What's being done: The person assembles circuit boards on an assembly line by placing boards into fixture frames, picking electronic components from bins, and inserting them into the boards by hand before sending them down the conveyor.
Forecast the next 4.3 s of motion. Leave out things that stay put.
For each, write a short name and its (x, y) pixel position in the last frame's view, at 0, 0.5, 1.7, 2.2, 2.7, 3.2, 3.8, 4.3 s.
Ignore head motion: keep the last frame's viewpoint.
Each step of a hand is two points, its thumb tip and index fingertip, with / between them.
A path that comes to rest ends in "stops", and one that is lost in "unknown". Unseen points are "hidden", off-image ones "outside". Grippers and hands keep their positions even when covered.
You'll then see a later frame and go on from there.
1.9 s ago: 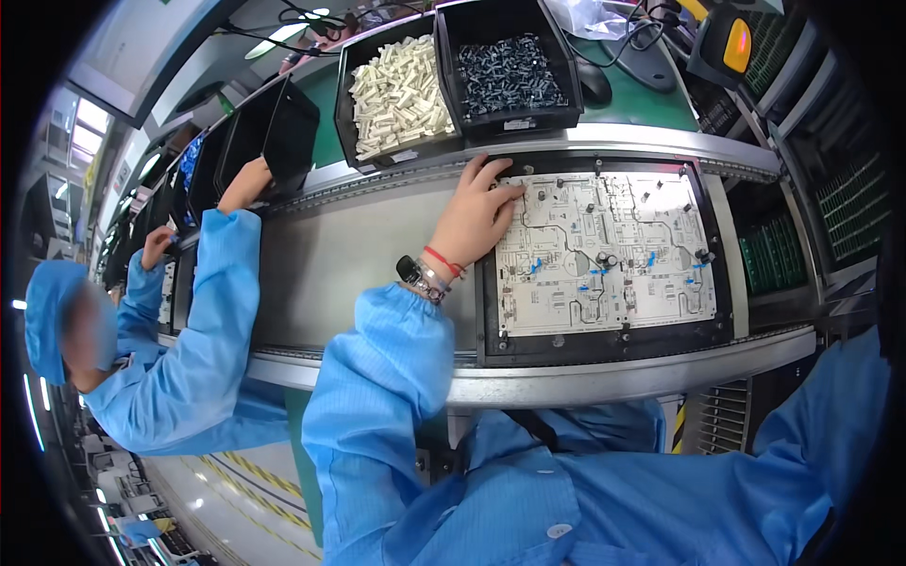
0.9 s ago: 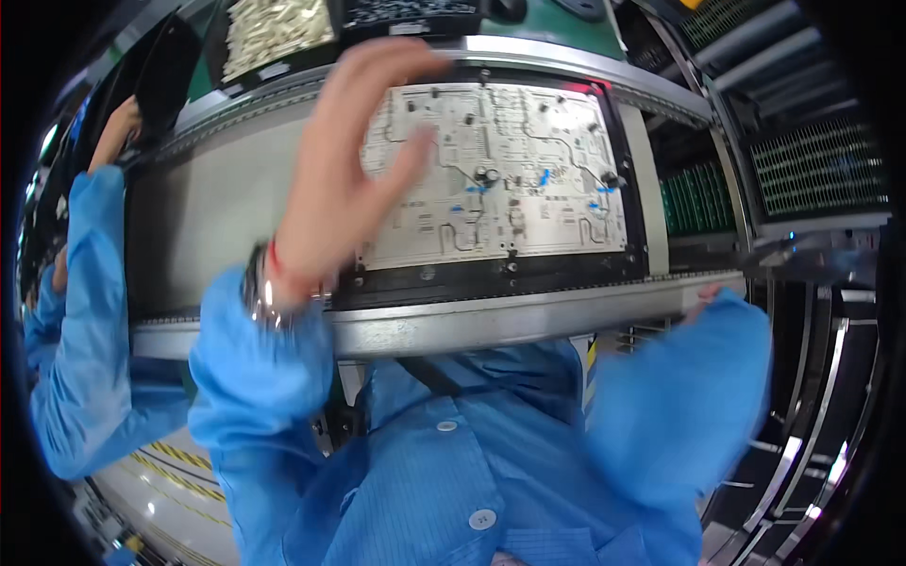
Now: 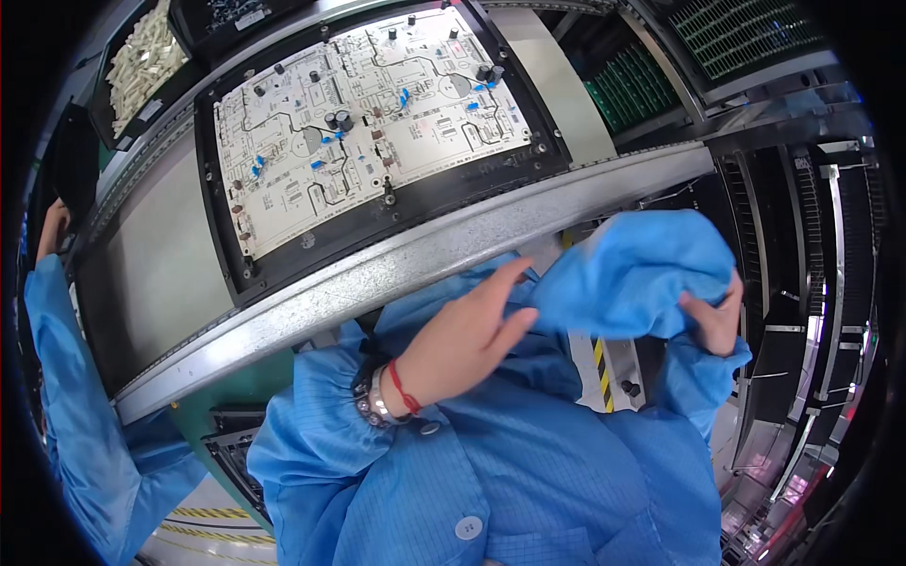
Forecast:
blue cloth cap: (637, 276) (579, 323) (551, 294) (553, 274) (537, 274) (557, 297) (574, 257) hidden
left hand: (535, 325)/(536, 286) (503, 328)/(505, 320) (553, 284)/(556, 280) (556, 288)/(560, 281) (574, 285)/(585, 277) (578, 268)/(570, 263) (581, 283)/(583, 277) (579, 305)/(580, 284)
right hand: (674, 305)/(685, 257) (621, 367)/(608, 321) (533, 336)/(537, 298) (538, 350)/(526, 314) (521, 278)/(514, 260) (527, 376)/(535, 308) (534, 296)/(536, 284) (623, 343)/(612, 316)

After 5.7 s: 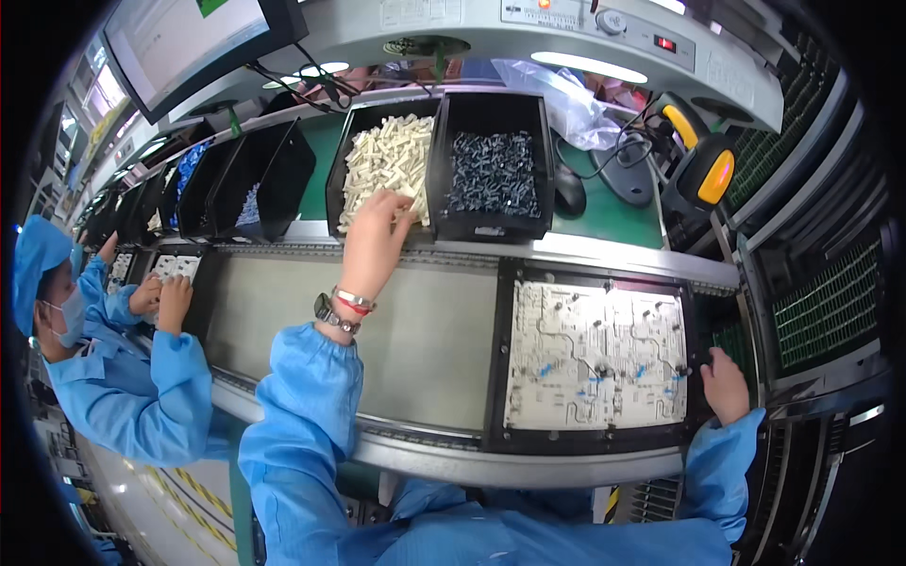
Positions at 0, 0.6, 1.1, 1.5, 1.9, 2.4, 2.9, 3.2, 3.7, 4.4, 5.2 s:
white circuit board: (600, 357) (581, 357) stops
black fixture frame: (595, 440) (569, 440) stops
white plastic connector: hidden hidden hidden (464, 315) (485, 326) (487, 331) (585, 342) (578, 341) (585, 341) hidden hidden
small dark electronic component: hidden hidden hidden (530, 243) (553, 378) (544, 397) (530, 394) stops
left hand: (411, 220)/(413, 211) (413, 223)/(416, 209) (467, 324)/(473, 312) (464, 322)/(473, 305) (480, 336)/(488, 317) (479, 333)/(490, 319) (570, 355)/(588, 331) (567, 356)/(587, 326) (572, 355)/(595, 331) (550, 326)/(567, 320) (429, 212)/(426, 203)
right hand: (695, 367)/(701, 349) (503, 209)/(493, 195) (507, 194)/(505, 193) (536, 246)/(535, 238) (565, 386)/(558, 375) (558, 403)/(552, 393) (666, 310)/(655, 296) (663, 323)/(654, 311) (659, 326)/(649, 317) (579, 260)/(560, 241) (520, 195)/(520, 196)

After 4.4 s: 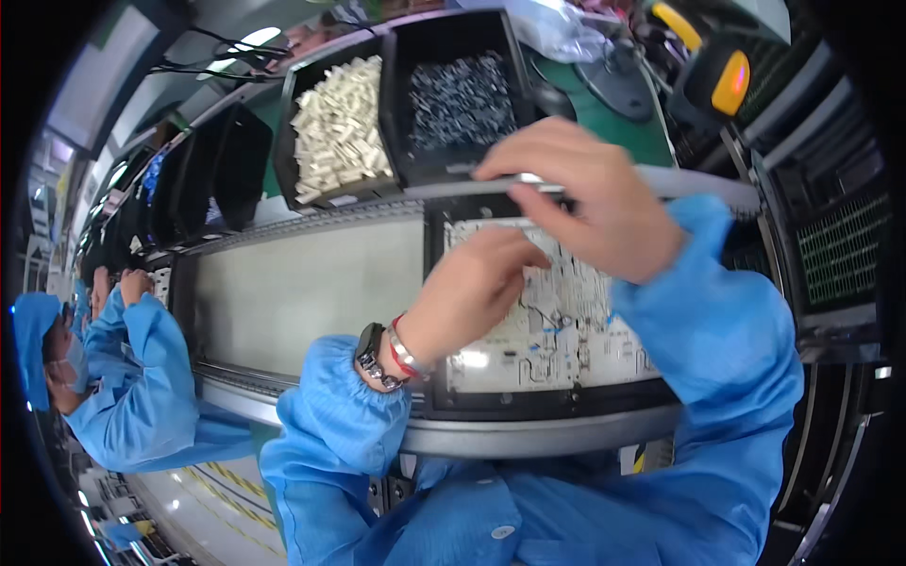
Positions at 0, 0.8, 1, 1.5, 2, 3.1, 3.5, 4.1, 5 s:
white circuit board: (563, 311) (563, 311) (563, 311) (563, 311) (563, 311) (563, 311) (563, 311) (557, 300) (528, 268)
black fixture frame: (559, 403) (559, 403) (559, 403) (559, 403) (559, 403) (559, 403) (559, 403) (570, 397) (530, 360)
white plastic connector: hidden hidden (353, 140) (415, 198) (502, 286) (530, 292) (543, 294) (642, 284) hidden
small dark electronic component: hidden hidden hidden (659, 291) (619, 312) (611, 345) hidden hidden hidden
left hand: (518, 271)/(537, 262) (377, 159)/(371, 150) (354, 145)/(355, 133) (413, 202)/(428, 194) (492, 290)/(506, 271) (527, 314)/(533, 274) (535, 318)/(549, 277) (634, 297)/(644, 274) (400, 410)/(402, 386)
right hand: (533, 186)/(499, 165) (475, 119)/(477, 120) (528, 127)/(535, 142) (647, 297)/(654, 303) (628, 318)/(629, 297) (620, 357)/(615, 344) (613, 354)/(610, 345) (713, 249)/(713, 242) (669, 282)/(671, 298)

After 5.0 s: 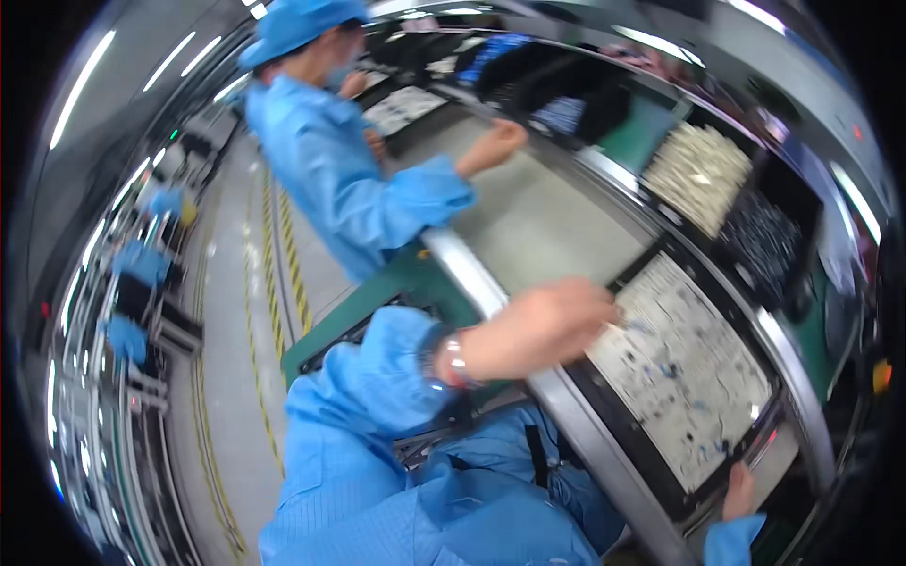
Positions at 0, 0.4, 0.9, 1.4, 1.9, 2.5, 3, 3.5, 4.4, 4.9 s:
white circuit board: (679, 365) (661, 325) (607, 284) stops
black fixture frame: (623, 420) (603, 372) (433, 213) stops
black fixture frame: hidden (391, 390) (337, 388) (536, 419) (730, 474) (724, 476) (734, 476) (738, 510) (738, 489) (738, 505)
left hand: (583, 334)/(603, 322) (381, 327)/(371, 323) (348, 346)/(337, 332) (505, 442)/(501, 372) (697, 434)/(711, 354) (691, 419)/(703, 383) (686, 415)/(697, 377) (718, 421)/(719, 406) (713, 398)/(705, 400) (720, 407)/(712, 418)
right hand: (742, 464)/(729, 481) (736, 406)/(717, 436) (702, 355)/(694, 373) (658, 495)/(666, 443) (791, 549)/(780, 534) (778, 530)/(766, 520) (776, 522)/(763, 512) outside outside outside

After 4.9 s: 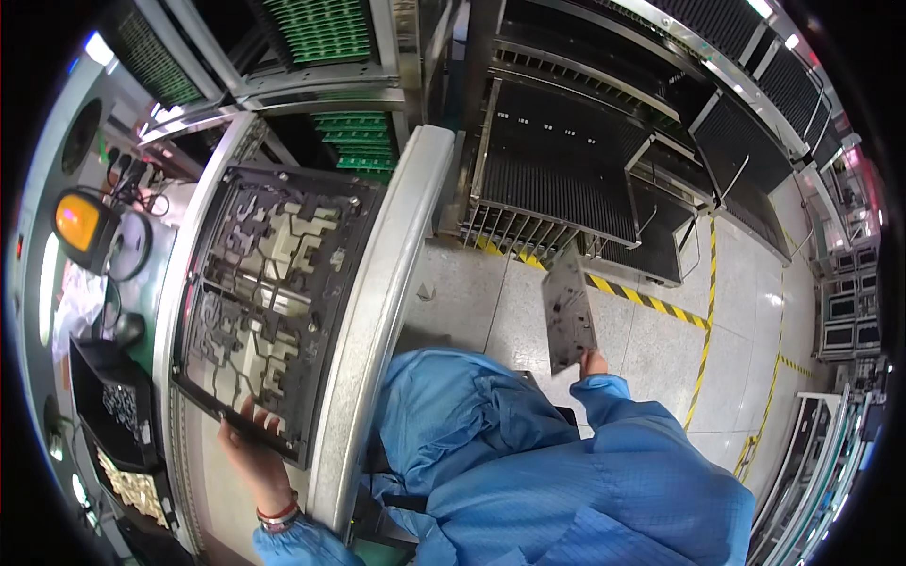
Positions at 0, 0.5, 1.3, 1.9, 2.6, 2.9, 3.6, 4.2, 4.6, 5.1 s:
black fixture frame: (272, 304) (241, 354) (288, 403) stops
white circuit board: (568, 308) (627, 296) (227, 172) (204, 168) (223, 107) hidden hidden hidden (177, 150) (213, 121)
stack of black fixture frames: hidden hidden hidden hidden outside outside (670, 560) outside outside outside
left hand: (220, 420)/(237, 401) (226, 421)/(241, 400) outside outside outside outside (661, 540)/(665, 547) outside outside outside
right hand: (580, 346)/(585, 344) (729, 252)/(705, 240) (307, 108)/(298, 109) (256, 101)/(248, 106) (320, 49)/(296, 59) (197, 153)/(181, 165) (220, 353)/(212, 358) (223, 371)/(218, 377) (221, 236)/(214, 241) (267, 111)/(263, 119)

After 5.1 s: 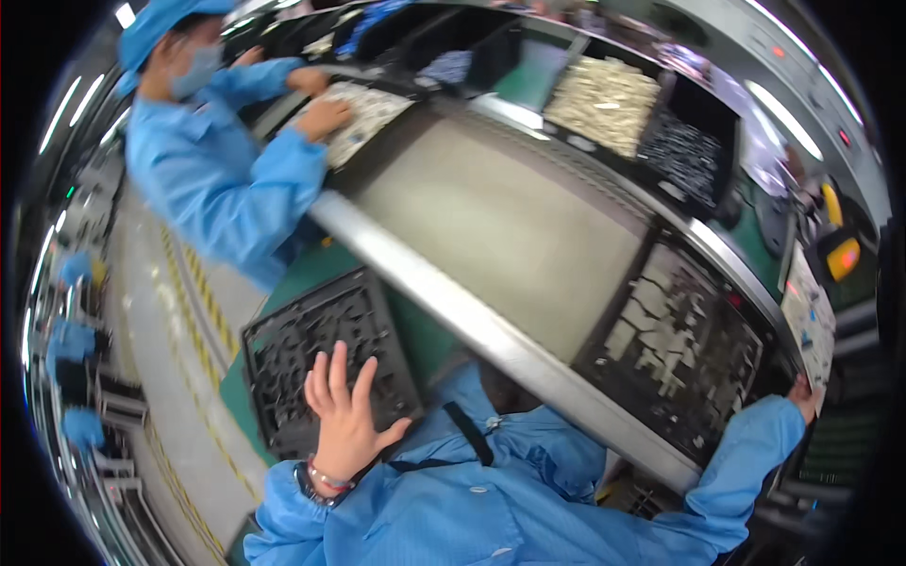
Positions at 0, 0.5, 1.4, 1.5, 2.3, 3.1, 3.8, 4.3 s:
white circuit board: (808, 323) (771, 443) (694, 384) (694, 383) (681, 375) (681, 358) stops
left hand: (402, 421)/(365, 362) (616, 267)/(595, 233) (618, 255)/(607, 235) (618, 256)/(608, 235) (625, 265)/(615, 236) (605, 394)/(649, 363) (633, 330)/(675, 321) (655, 262)/(688, 254)
right hand: (797, 380)/(792, 369) (787, 533)/(789, 506) (765, 399)/(779, 371) (765, 398)/(779, 371) (752, 386)/(770, 374) (686, 438)/(687, 418) (721, 468)/(731, 445) (763, 381)/(767, 359)

